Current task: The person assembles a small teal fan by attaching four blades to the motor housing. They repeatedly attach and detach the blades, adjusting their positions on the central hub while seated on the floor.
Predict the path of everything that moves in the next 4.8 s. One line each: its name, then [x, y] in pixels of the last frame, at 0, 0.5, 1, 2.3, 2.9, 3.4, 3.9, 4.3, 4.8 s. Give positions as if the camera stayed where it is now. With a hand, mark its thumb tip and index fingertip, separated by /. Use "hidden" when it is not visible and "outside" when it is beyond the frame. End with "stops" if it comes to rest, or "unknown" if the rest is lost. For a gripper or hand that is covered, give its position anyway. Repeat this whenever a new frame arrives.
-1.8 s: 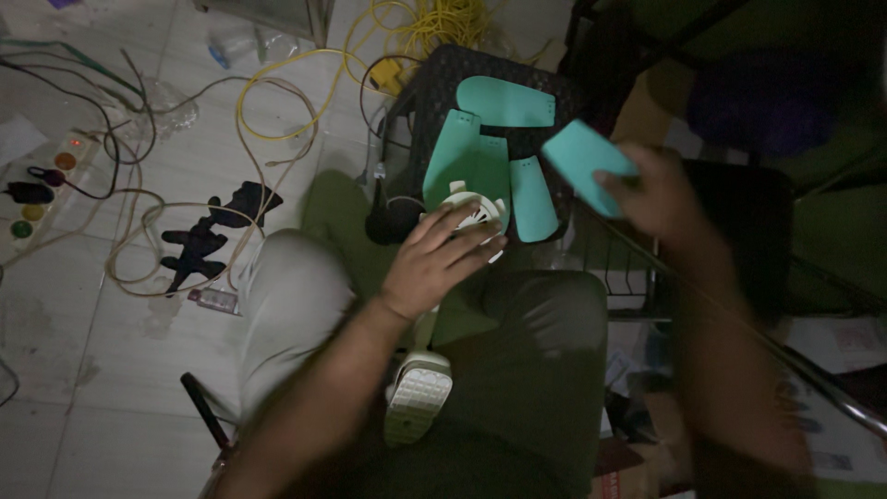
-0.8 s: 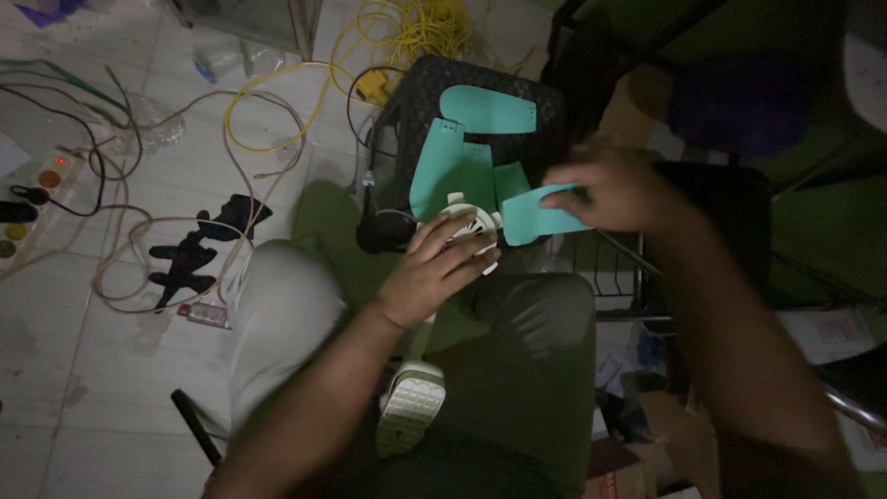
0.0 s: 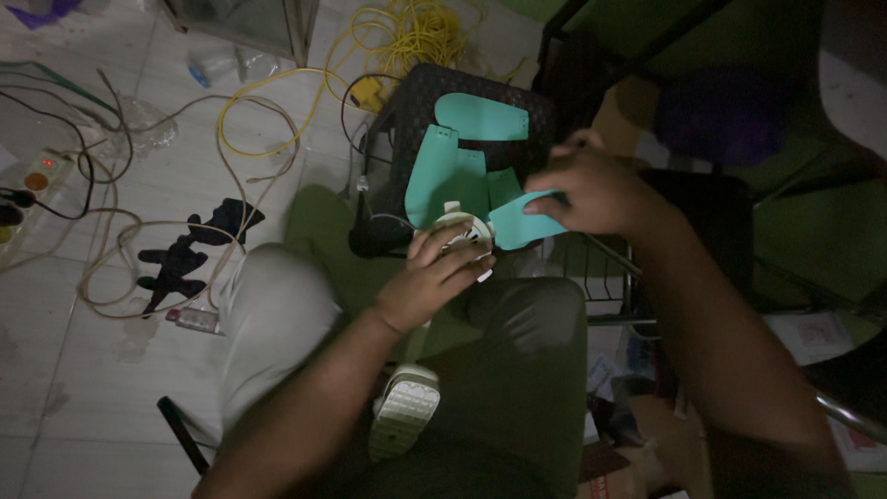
white fan motor housing with stem and clip: [457, 244] [456, 245] [459, 247] [457, 246] [465, 244] [470, 246] [477, 252] [481, 254] [484, 258]
teal fan blade: [543, 216] [538, 219] [537, 222] [550, 219] [559, 226] [573, 234] [587, 245] [591, 247] [592, 253]
teal fan blade: [504, 191] [504, 191] [504, 191] [504, 191] [527, 195] [592, 160] [590, 128] [559, 152] [545, 167]
left hand: [466, 282]/[493, 263] [470, 279]/[493, 263] [474, 281]/[493, 266] [470, 282]/[488, 271] [469, 282]/[492, 269] [479, 285]/[492, 271] [480, 283]/[508, 267] [486, 285]/[510, 268] [488, 288]/[512, 274]
right hand: [534, 221]/[537, 204] [527, 220]/[529, 210] [523, 225]/[526, 214] [556, 199]/[558, 179] [542, 215]/[544, 198] [586, 185]/[569, 171] [588, 153]/[561, 112] [550, 155]/[540, 138] [531, 172]/[517, 156]

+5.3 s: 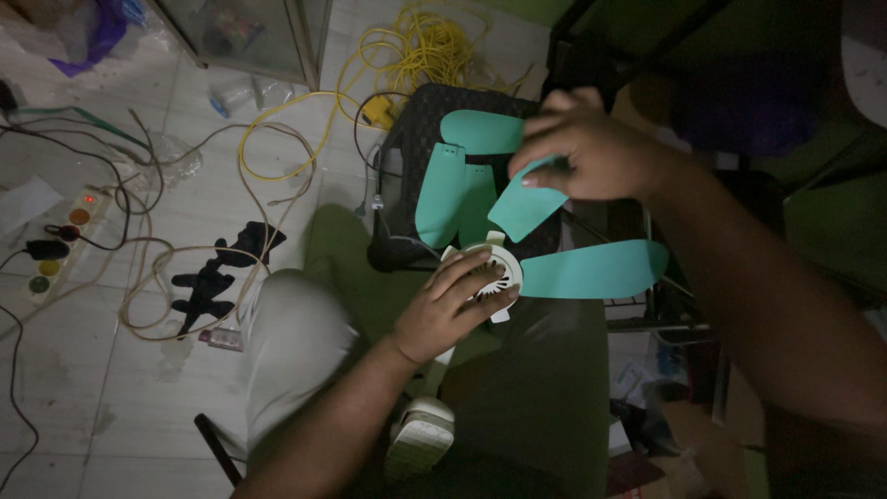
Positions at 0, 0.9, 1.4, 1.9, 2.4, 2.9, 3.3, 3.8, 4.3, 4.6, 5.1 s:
teal fan blade: [596, 270] [595, 286] [592, 296] [585, 317] [566, 339] [562, 342] [559, 334] [560, 334] [560, 337] stops
teal fan blade: [532, 195] [517, 216] [517, 223] [538, 225] [555, 240] [574, 238] [567, 230] [566, 229] [566, 233] [567, 233] [574, 239]
teal fan blade: [486, 132] [486, 132] [486, 132] [486, 132] [486, 132] [486, 132] [502, 131] [509, 127] [525, 123] [590, 70] [537, 117]
right hand: [526, 190]/[516, 177] [506, 213]/[494, 202] [504, 220]/[491, 208] [528, 217]/[522, 205] [547, 227]/[543, 220] [553, 151]/[552, 120] [529, 166]/[523, 114] [532, 165]/[537, 122] [554, 149]/[555, 136] [565, 133]/[568, 120] [518, 168]/[506, 152]

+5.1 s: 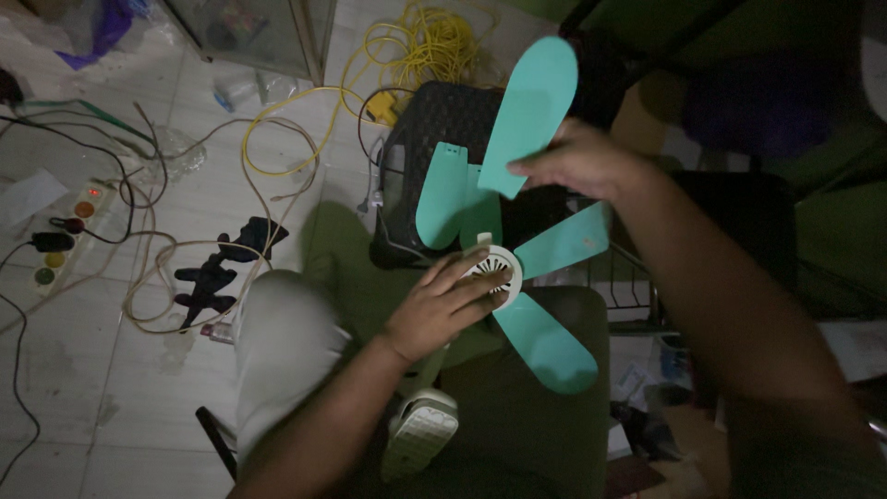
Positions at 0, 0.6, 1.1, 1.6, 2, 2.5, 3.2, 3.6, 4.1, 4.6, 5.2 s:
teal fan blade: [565, 241] [571, 251] [569, 250] [565, 251] [565, 247] [564, 249] [565, 256] [562, 256] [558, 256] [561, 262] [559, 244]
teal fan blade: [528, 118] [492, 158] [499, 157] [490, 168] [502, 152] [494, 162] [494, 171] [493, 173] [489, 175] [492, 180] [474, 174]
right hand: [512, 168]/[501, 152] [496, 205]/[481, 177] [499, 207]/[486, 177] [497, 220]/[485, 191] [499, 201]/[489, 168] [496, 212]/[483, 177] [498, 219]/[482, 190] [495, 221]/[482, 188] [496, 219]/[485, 184] [498, 223]/[492, 192] [511, 174]/[502, 151]

